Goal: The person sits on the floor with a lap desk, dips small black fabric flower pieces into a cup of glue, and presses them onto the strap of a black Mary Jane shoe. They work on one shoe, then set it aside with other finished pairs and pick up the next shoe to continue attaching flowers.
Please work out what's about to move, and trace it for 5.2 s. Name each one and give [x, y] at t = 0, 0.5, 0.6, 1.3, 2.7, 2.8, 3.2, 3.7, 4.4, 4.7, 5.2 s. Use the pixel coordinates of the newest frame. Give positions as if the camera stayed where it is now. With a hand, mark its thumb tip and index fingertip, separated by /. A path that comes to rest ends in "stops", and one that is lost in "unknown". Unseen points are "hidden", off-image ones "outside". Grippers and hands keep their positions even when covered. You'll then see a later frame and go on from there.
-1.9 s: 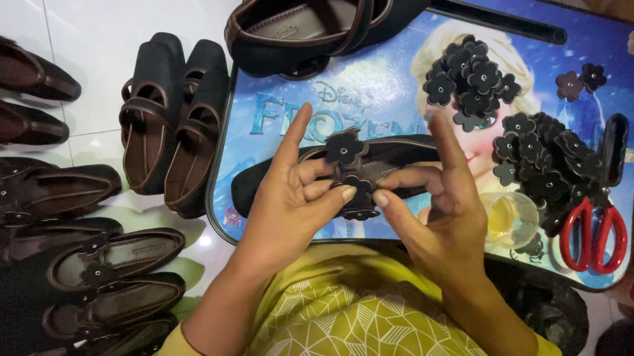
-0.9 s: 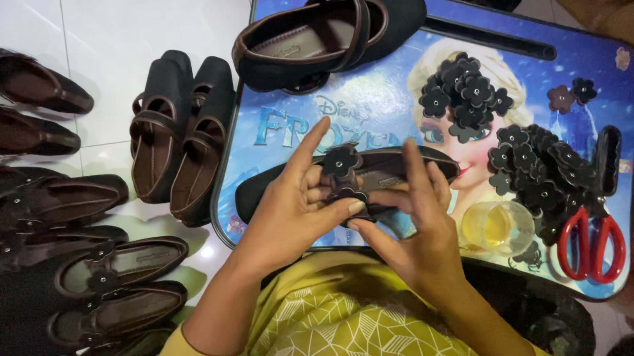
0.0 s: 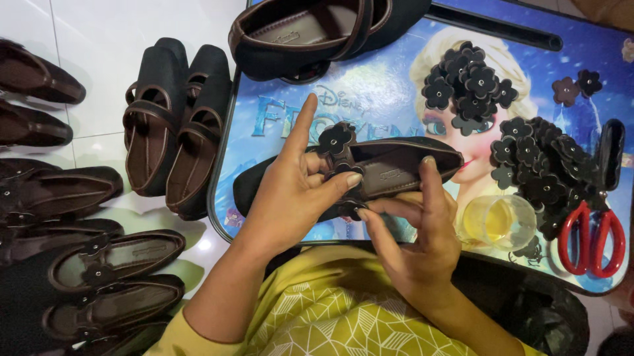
black Mary Jane shoe with flowers: [349, 176] [348, 176] [348, 177] [348, 177] [345, 193] [345, 191] [348, 196] [346, 192] [374, 177] [370, 164] [62, 80]
left hand: [354, 179]/[307, 97] [352, 178]/[309, 97] [352, 178]/[308, 98] [352, 179]/[307, 98] [355, 240]/[309, 136] [359, 239]/[308, 136] [362, 240]/[306, 137] [360, 233]/[302, 129] [360, 208]/[311, 112] [187, 174]/[51, 123] outside
right hand: [367, 213]/[435, 161] [364, 209]/[436, 148] [363, 210]/[439, 147] [362, 211]/[435, 144] [384, 255]/[390, 237] [375, 246]/[384, 232] [376, 209]/[367, 175] [382, 188]/[390, 144] [424, 168]/[475, 87] [415, 150]/[478, 74] [302, 171]/[352, 69]

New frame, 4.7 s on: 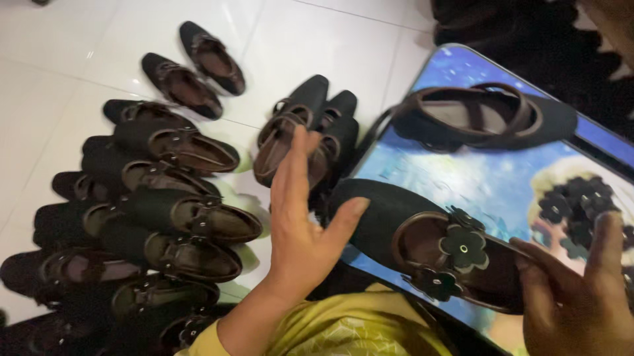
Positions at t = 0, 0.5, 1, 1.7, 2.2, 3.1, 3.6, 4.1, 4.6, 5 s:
black Mary Jane shoe with flowers: [441, 247] [232, 82] [211, 112] [188, 126] stops
black Mary Jane shoe: [482, 118] [482, 118] [482, 118] [482, 118] [492, 140] [496, 161] stops
clear plastic cup of glue: outside outside outside outside outside [594, 317] [599, 312] stops
black fabric flower: hidden hidden hidden hidden hidden hidden [577, 246] [553, 272] [593, 307] [599, 314]
left hand: [359, 198]/[301, 133] [114, 19]/[117, 14] [151, 46]/[137, 51] [379, 80]/[372, 23] [462, 172]/[480, 162] [614, 244]/outside [568, 251]/[575, 209] [547, 278]/[561, 253] [579, 310]/[589, 271] [578, 307]/[579, 252]
right hand: [525, 258]/[616, 219] [411, 229]/[507, 174] [384, 238]/[452, 190] [485, 293]/[621, 274] outside [588, 337]/outside [563, 327]/[605, 306] [574, 355]/[620, 347] outside [612, 351]/[625, 323]

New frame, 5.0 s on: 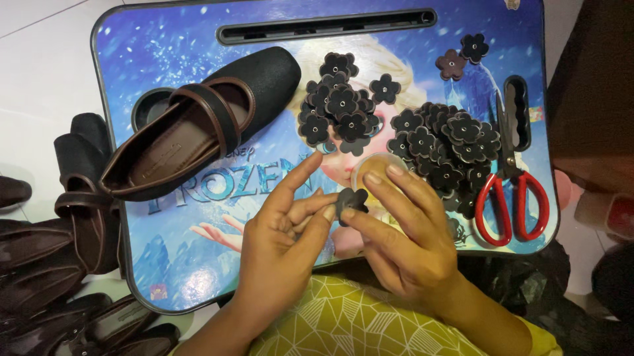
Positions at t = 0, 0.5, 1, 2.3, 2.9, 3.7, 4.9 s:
black fabric flower: [351, 205] [351, 209] [356, 211] [359, 225] [349, 221] [354, 216] [335, 198]
left hand: [329, 216]/[316, 158] [330, 217]/[308, 155] [335, 219]/[315, 158] [332, 230]/[319, 177] [331, 233]/[314, 175] [338, 233]/[319, 178] [317, 215]/[292, 176]
right hand: [373, 229]/[354, 210] [375, 236]/[356, 217] [375, 231]/[357, 211] [377, 235]/[393, 243] [369, 232]/[397, 214] [362, 222]/[414, 209] [360, 240]/[408, 182]

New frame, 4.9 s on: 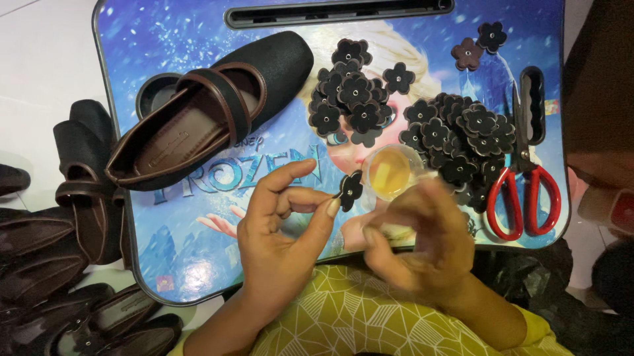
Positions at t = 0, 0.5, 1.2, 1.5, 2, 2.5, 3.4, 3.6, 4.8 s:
black Mary Jane shoe: [210, 113] [210, 113] [210, 113] [210, 113] [219, 112] [226, 159] [238, 158] [239, 160] [254, 149]
black fabric flower: [351, 190] [343, 195] [346, 196] [340, 185] [289, 189] [265, 201] [271, 195] [269, 194] [261, 154]
left hand: [332, 207]/[307, 166] [316, 203]/[301, 157] [319, 210]/[301, 160] [304, 205]/[290, 161] [233, 160]/[209, 156] [244, 246]/[219, 195] [232, 217]/[235, 199] [229, 214]/[234, 201] [259, 159]/[249, 162]
right hand: [374, 233]/[430, 173] [374, 210]/[454, 180] [359, 198]/[428, 95] [351, 191]/[410, 83] [295, 194]/[327, 67] [258, 209]/[279, 88] [268, 204]/[292, 101] [269, 203]/[294, 104] [370, 199]/[426, 125]

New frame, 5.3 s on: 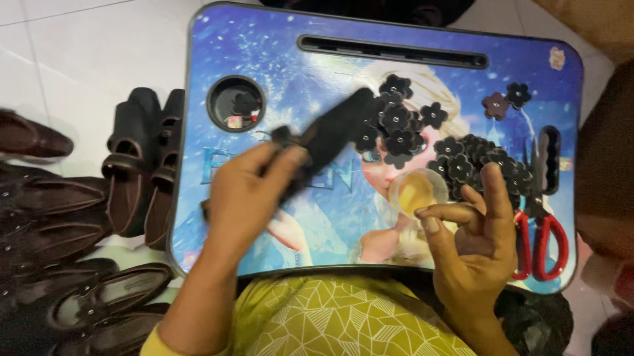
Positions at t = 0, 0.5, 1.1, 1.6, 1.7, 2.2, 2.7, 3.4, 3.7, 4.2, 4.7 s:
black Mary Jane shoe: [292, 153] [273, 101] [276, 96] stops
black fabric flower: [289, 146] [271, 66] [274, 56] stops
black fabric flower: hidden hidden hidden hidden hidden [390, 163] [387, 202] [382, 212] [382, 211] [370, 211] [350, 224]
left hand: [293, 155]/[285, 165] [310, 102]/[296, 73] [399, 145]/[410, 116] [410, 160]/[415, 129] [410, 158]/[415, 129] [392, 167]/[400, 156] [375, 213]/[368, 163] [363, 215]/[347, 157] [357, 214]/[343, 157] [349, 211]/[335, 157] [327, 217]/[322, 163]
right hand: [428, 220]/[494, 174] [432, 220]/[452, 186] [405, 220]/[425, 193] [414, 239]/[437, 223] [416, 241]/[439, 226] [472, 259]/[454, 245] [434, 236]/[416, 219] [411, 232]/[400, 210] [398, 238]/[384, 218] [396, 240]/[382, 218] [369, 217]/[386, 189]

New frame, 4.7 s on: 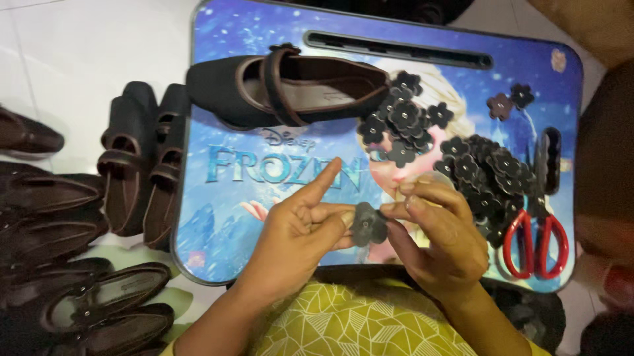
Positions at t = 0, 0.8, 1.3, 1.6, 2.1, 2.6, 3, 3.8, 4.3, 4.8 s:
black Mary Jane shoe: [287, 89] [290, 127] [265, 179] [266, 182] [265, 183] [271, 164] [276, 167] [277, 170] [272, 144] [286, 130]
black fabric flower: [284, 49] [267, 102] [254, 141] [256, 146] [256, 148] [259, 129] [261, 132] [267, 138] [262, 109] [266, 97]
black fabric flower: [368, 224] [326, 180] [282, 203] [283, 203] [284, 203] [287, 194] [289, 200] [288, 202] [290, 176] [295, 162]
left hand: [344, 217]/[336, 163] [289, 170]/[266, 143] [285, 240]/[262, 196] [280, 218]/[263, 204] [276, 211]/[266, 206] [283, 200]/[267, 193] [293, 209]/[268, 203] [294, 207]/[277, 203] [302, 180]/[281, 178] [298, 167]/[237, 141]
right hand: [385, 217]/[410, 190] [349, 186]/[365, 121] [302, 201]/[290, 130] [305, 204]/[289, 139] [300, 204]/[286, 144] [311, 210]/[304, 139] [324, 219]/[323, 153] [300, 214]/[313, 144] [415, 131]/[448, 54] [414, 126]/[437, 51]

